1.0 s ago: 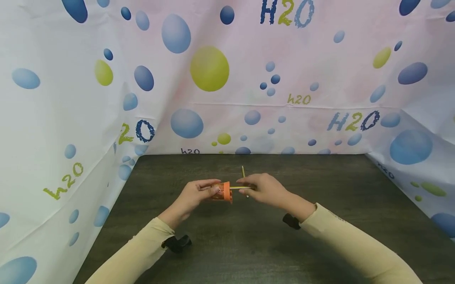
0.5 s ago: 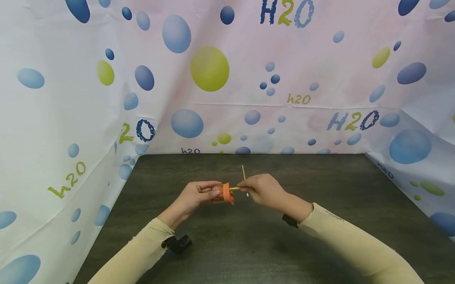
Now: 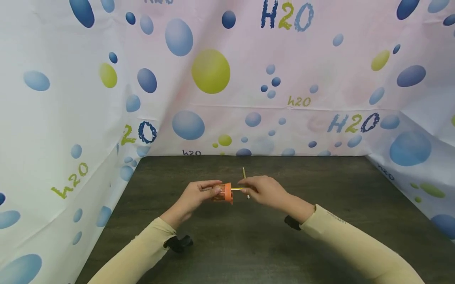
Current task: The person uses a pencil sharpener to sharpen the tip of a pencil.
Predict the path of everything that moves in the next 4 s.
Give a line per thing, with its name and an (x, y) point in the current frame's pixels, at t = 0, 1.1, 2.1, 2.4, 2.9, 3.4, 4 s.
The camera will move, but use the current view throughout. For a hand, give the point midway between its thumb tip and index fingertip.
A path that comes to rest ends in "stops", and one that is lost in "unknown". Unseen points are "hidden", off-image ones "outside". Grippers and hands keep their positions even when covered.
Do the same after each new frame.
yellow striped pencil: (247, 189) (247, 188) (248, 188) (247, 185) (250, 197) (247, 187) (246, 190)

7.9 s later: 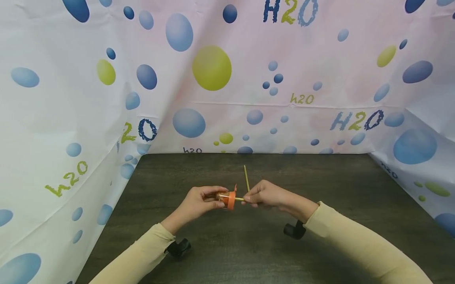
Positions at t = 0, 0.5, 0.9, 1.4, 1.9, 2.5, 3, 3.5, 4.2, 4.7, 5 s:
orange pencil sharpener: (227, 200) (225, 192) (222, 192) (221, 191) (220, 190) (216, 187) (215, 186) stops
yellow striped pencil: (250, 201) (250, 198) (250, 197) (251, 197) (255, 197) (258, 198) (262, 198) (266, 198) (272, 191) (274, 186) (275, 184)
left hand: (224, 197) (220, 190) (218, 189) (217, 188) (215, 187) (211, 184) (209, 184) stops
right hand: (243, 203) (244, 200) (246, 200) (248, 199) (250, 198) (253, 199) (257, 199) (260, 197) (265, 189) (268, 184) (269, 181)

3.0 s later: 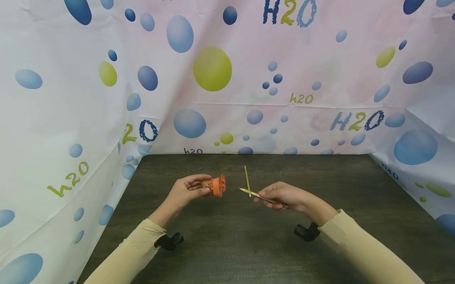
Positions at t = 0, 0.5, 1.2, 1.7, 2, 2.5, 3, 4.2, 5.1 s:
yellow striped pencil: (262, 198) (266, 198) (272, 191) (274, 186) (275, 184) (275, 180) (276, 176) (274, 174) (278, 173)
right hand: (257, 200) (260, 198) (265, 189) (268, 184) (269, 181) (269, 178) (270, 173) (271, 170) (275, 170)

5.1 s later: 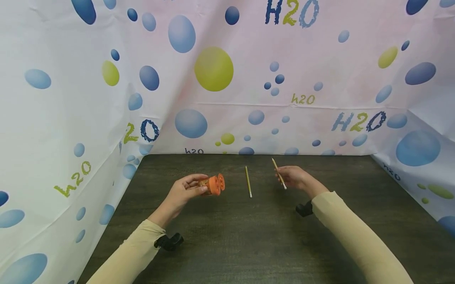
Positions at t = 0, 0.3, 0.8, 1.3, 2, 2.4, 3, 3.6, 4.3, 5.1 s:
right hand: (277, 170) (277, 172) (278, 176) (278, 177) (276, 179) (277, 180) (277, 180) (277, 178) (282, 181) (285, 183)

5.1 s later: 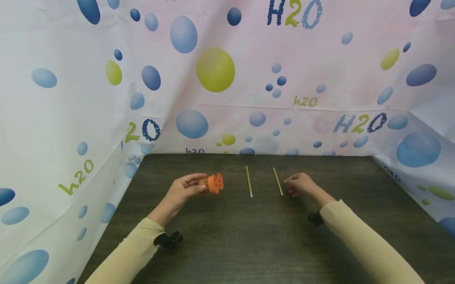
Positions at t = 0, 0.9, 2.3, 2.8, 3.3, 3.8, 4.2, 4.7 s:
right hand: (286, 184) (273, 189) (254, 180) (251, 179) (250, 178) (248, 180) stops

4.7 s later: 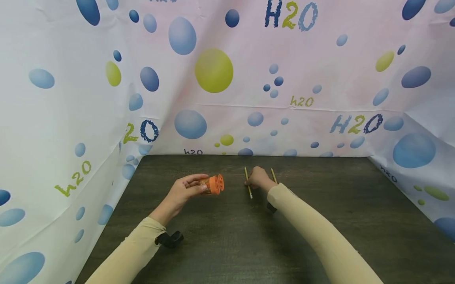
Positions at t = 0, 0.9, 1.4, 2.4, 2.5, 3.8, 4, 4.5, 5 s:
yellow striped pencil: (248, 182) (249, 182) (251, 180) (252, 180) (252, 180) (259, 182) (260, 183) (259, 185) (257, 188)
right hand: (247, 184) (248, 181) (249, 180) (250, 178) (250, 178) (258, 181) (258, 183) (256, 186) (253, 188)

